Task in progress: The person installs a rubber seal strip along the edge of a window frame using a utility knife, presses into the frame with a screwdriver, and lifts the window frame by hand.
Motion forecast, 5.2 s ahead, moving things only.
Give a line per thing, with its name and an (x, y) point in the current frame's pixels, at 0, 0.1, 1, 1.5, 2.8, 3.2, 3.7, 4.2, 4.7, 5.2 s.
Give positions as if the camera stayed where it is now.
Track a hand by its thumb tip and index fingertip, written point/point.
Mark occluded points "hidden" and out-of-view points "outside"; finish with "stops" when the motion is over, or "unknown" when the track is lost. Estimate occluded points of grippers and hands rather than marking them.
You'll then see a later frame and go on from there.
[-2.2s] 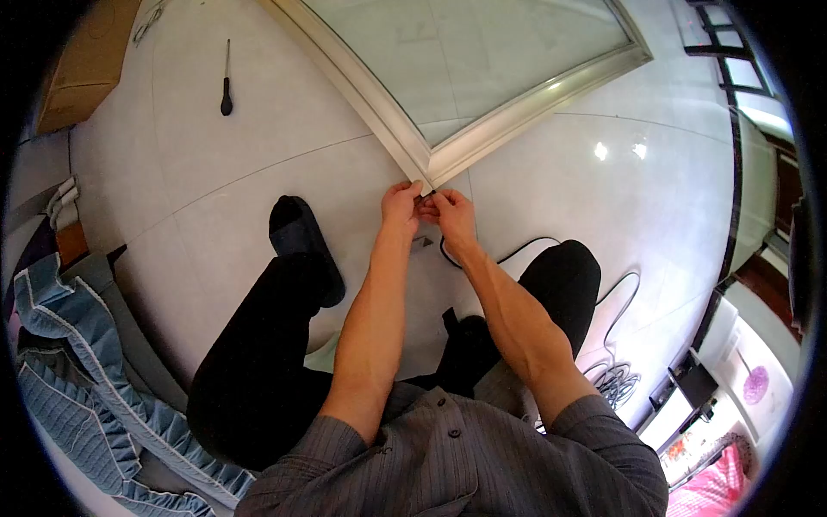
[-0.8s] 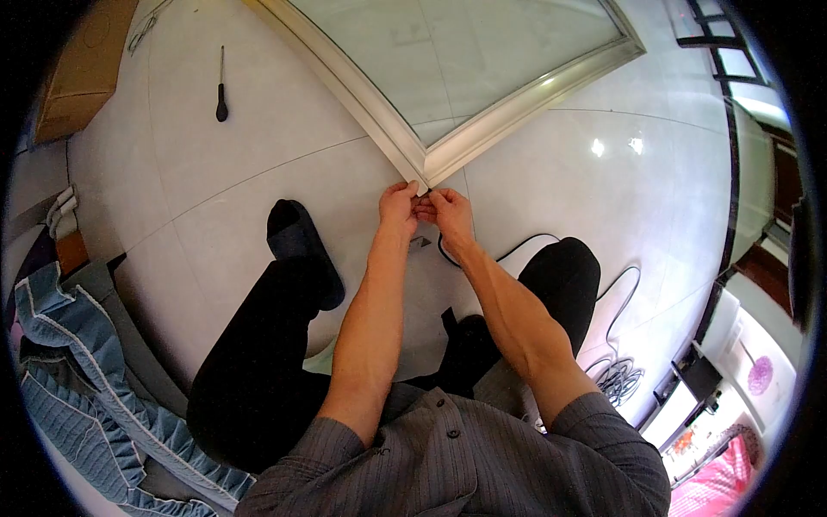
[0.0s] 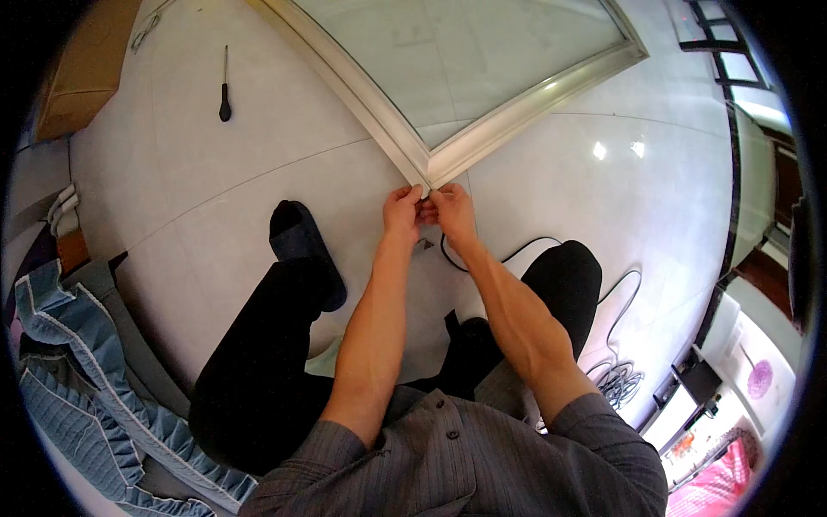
metal utility knife: (425, 244) (425, 244) (425, 244) (425, 244) (412, 256) (435, 211) (431, 195) (430, 192) (428, 192) (401, 165)
long black rubber seal strip: (446, 256) (449, 256) (457, 259) (460, 257) (445, 215) (449, 211) (434, 189) (433, 186) (433, 185) (416, 169)
left hand: (416, 185)/(415, 187) (418, 183)/(415, 186) (417, 183)/(414, 185) (417, 185)/(413, 186) (410, 263)/(407, 250) (435, 210)/(442, 210) (437, 195)/(448, 197) (434, 193)/(442, 189) (432, 193)/(441, 190) (417, 202)/(423, 203)
right hand: (433, 191)/(431, 195) (435, 186)/(434, 191) (434, 196)/(432, 200) (432, 196)/(431, 199) (445, 229)/(451, 222) (443, 213)/(439, 215) (447, 209)/(450, 191) (444, 206)/(447, 189) (443, 207)/(446, 190) (417, 175)/(422, 163)

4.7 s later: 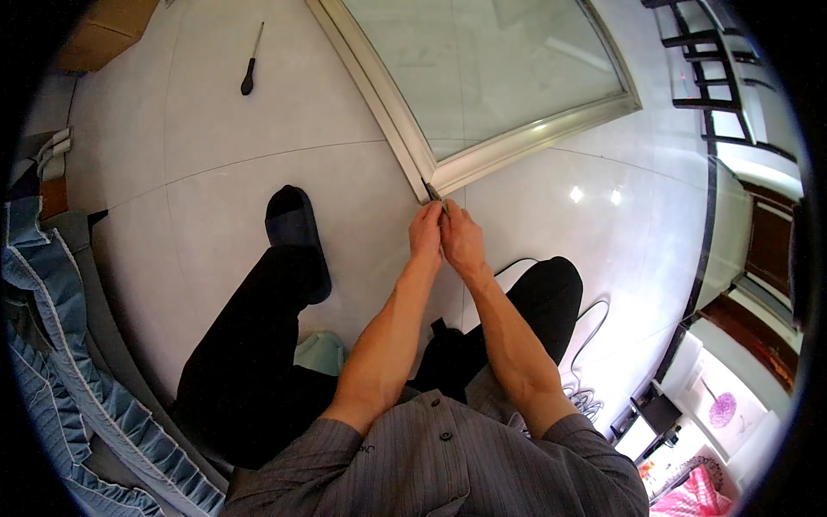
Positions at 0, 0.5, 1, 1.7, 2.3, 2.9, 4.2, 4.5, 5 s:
metal utility knife: (437, 196) (419, 168) (387, 106) (351, 45) outside outside hidden (502, 186) (526, 326)
long black rubber seal strip: (432, 195) (428, 179) (459, 217) (442, 182) (431, 138) (411, 97) (379, 125) (379, 125) (408, 232)
left hand: (434, 201)/(441, 200) (417, 208)/(422, 210) (375, 176)/(382, 177) (293, 40)/(295, 36) (255, 2)/outside (255, 2)/outside (268, 5)/outside (270, 6)/outside (366, 53)/(380, 46)
right hand: (444, 215)/(448, 200) (425, 181)/(431, 171) (399, 118)/(402, 116) (361, 54)/(367, 53) outside outside outside (495, 192)/(498, 204) (516, 316)/(503, 325)

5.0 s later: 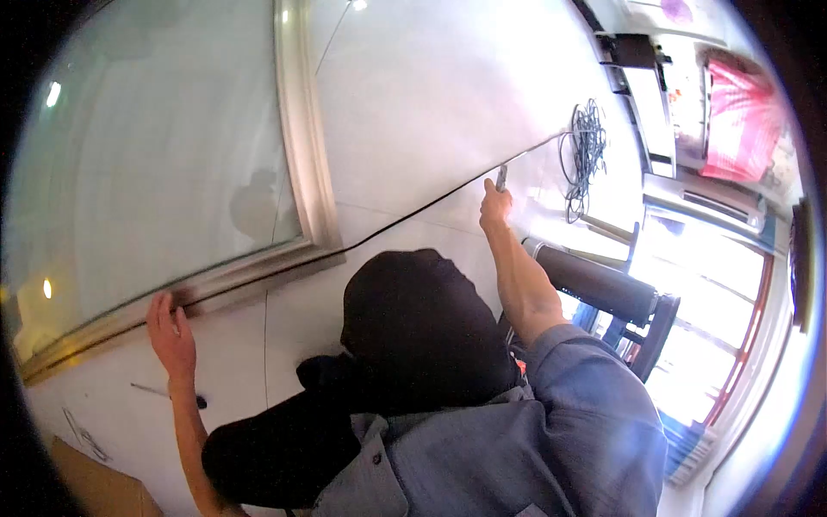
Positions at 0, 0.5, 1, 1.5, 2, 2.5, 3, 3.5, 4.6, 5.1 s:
metal utility knife: (501, 178) (393, 165) (453, 139) (365, 153) (494, 123) (655, 169) (766, 210) (496, 223) (78, 246) hidden
long black rubber seal strip: (355, 246) (360, 244) (370, 236) (379, 220) (373, 207) (432, 221) (532, 222) (426, 202) (211, 264) (211, 264)
left hand: (172, 312)/(162, 297) (169, 338)/(164, 327) (192, 316)/(190, 307) (298, 241)/(293, 233) (345, 252)/(340, 241) (339, 252)/(337, 251) (351, 244)/(347, 243) (352, 244)/(349, 247) (163, 489)/(159, 486) (105, 449)/(106, 445)
right hand: (485, 179)/(486, 194) (394, 195)/(389, 192) (448, 158)/(441, 157) (374, 166)/(374, 149) (500, 134)/(501, 128) (651, 183)/(652, 174) (754, 213)/(761, 211) (513, 236)/(509, 231) (92, 253)/(95, 239) unknown

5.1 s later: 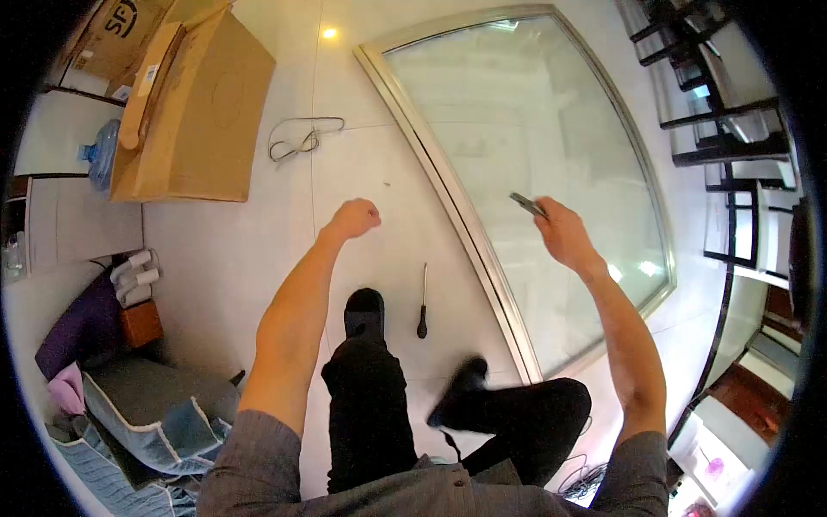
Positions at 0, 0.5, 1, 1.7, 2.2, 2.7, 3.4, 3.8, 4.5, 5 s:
metal utility knife: (529, 206) (433, 141) (427, 140) (425, 141) (425, 143) (424, 143) (418, 134) (408, 116) (401, 96) (399, 99)
long black rubber seal strip: (498, 304) (498, 304) (498, 304) (434, 164) (435, 164) (434, 160) (422, 143) (410, 125) (434, 170) (397, 104)
left hand: (379, 222)/(373, 217) (399, 118)/(400, 118) (402, 119)/(398, 119) (401, 118)/(397, 121) (400, 117)/(397, 120) (400, 117)/(397, 121) (391, 117)/(393, 122) stops
right hand: (539, 217)/(537, 205) (437, 151)/(436, 138) (432, 151)/(431, 138) (431, 151)/(431, 139) (433, 153)/(432, 139) (431, 153)/(430, 140) (424, 143)/(423, 131) (414, 127)/(414, 115) (407, 107)/(406, 94) (405, 108)/(405, 96)

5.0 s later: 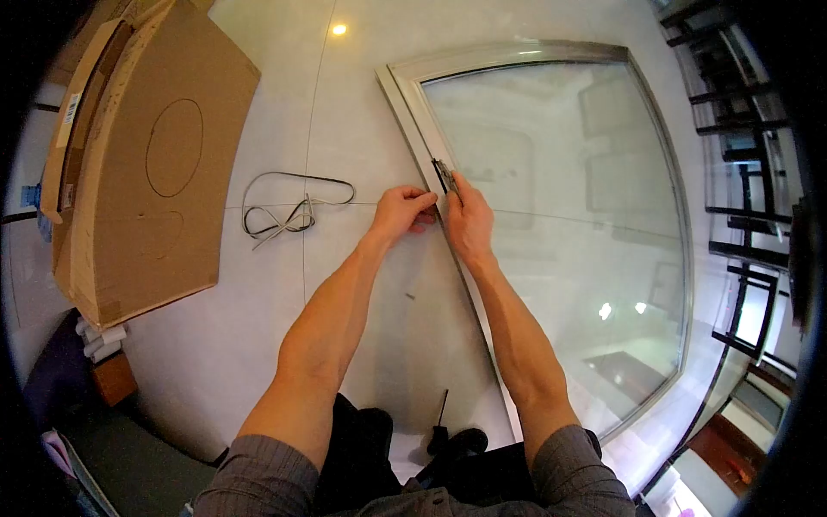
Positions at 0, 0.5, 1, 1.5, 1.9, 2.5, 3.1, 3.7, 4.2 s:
long black rubber seal strip: (442, 184) (439, 173) (442, 183) (441, 182) (442, 183) (483, 292) (442, 184) stops
right hand: (454, 193)/(457, 172) (445, 178)/(444, 158) (451, 193)/(453, 172) (452, 195)/(454, 174) (453, 192)/(454, 170) (460, 183)/(462, 162) (455, 193)/(455, 173) stops

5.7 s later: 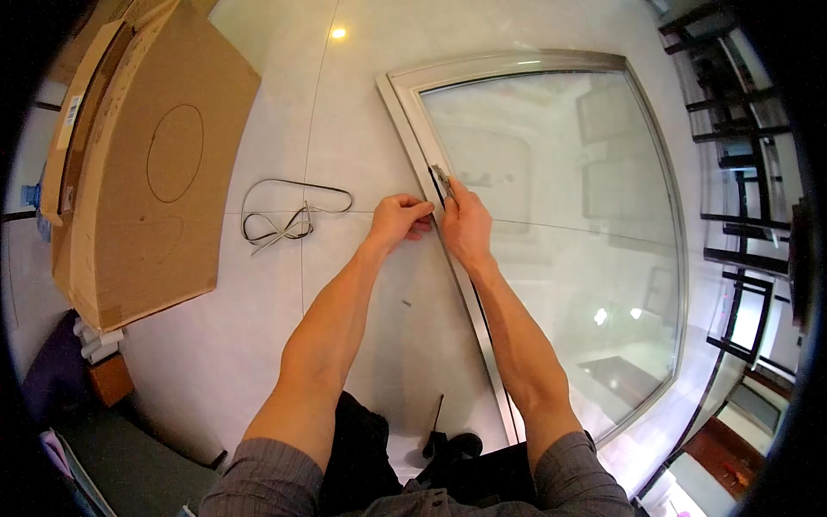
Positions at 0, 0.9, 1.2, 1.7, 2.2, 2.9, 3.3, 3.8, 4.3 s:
metal utility knife: (443, 181) (447, 193) (448, 200) (446, 199) (450, 211) (448, 196) (445, 195) (446, 188) (439, 185)
right hand: (450, 198)/(451, 179) (454, 209)/(453, 193) (456, 219)/(455, 199) (453, 217)/(455, 197) (458, 225)/(458, 206) (457, 212)/(458, 193) (453, 210)/(454, 190) (453, 207)/(455, 188) (447, 203)/(448, 184)

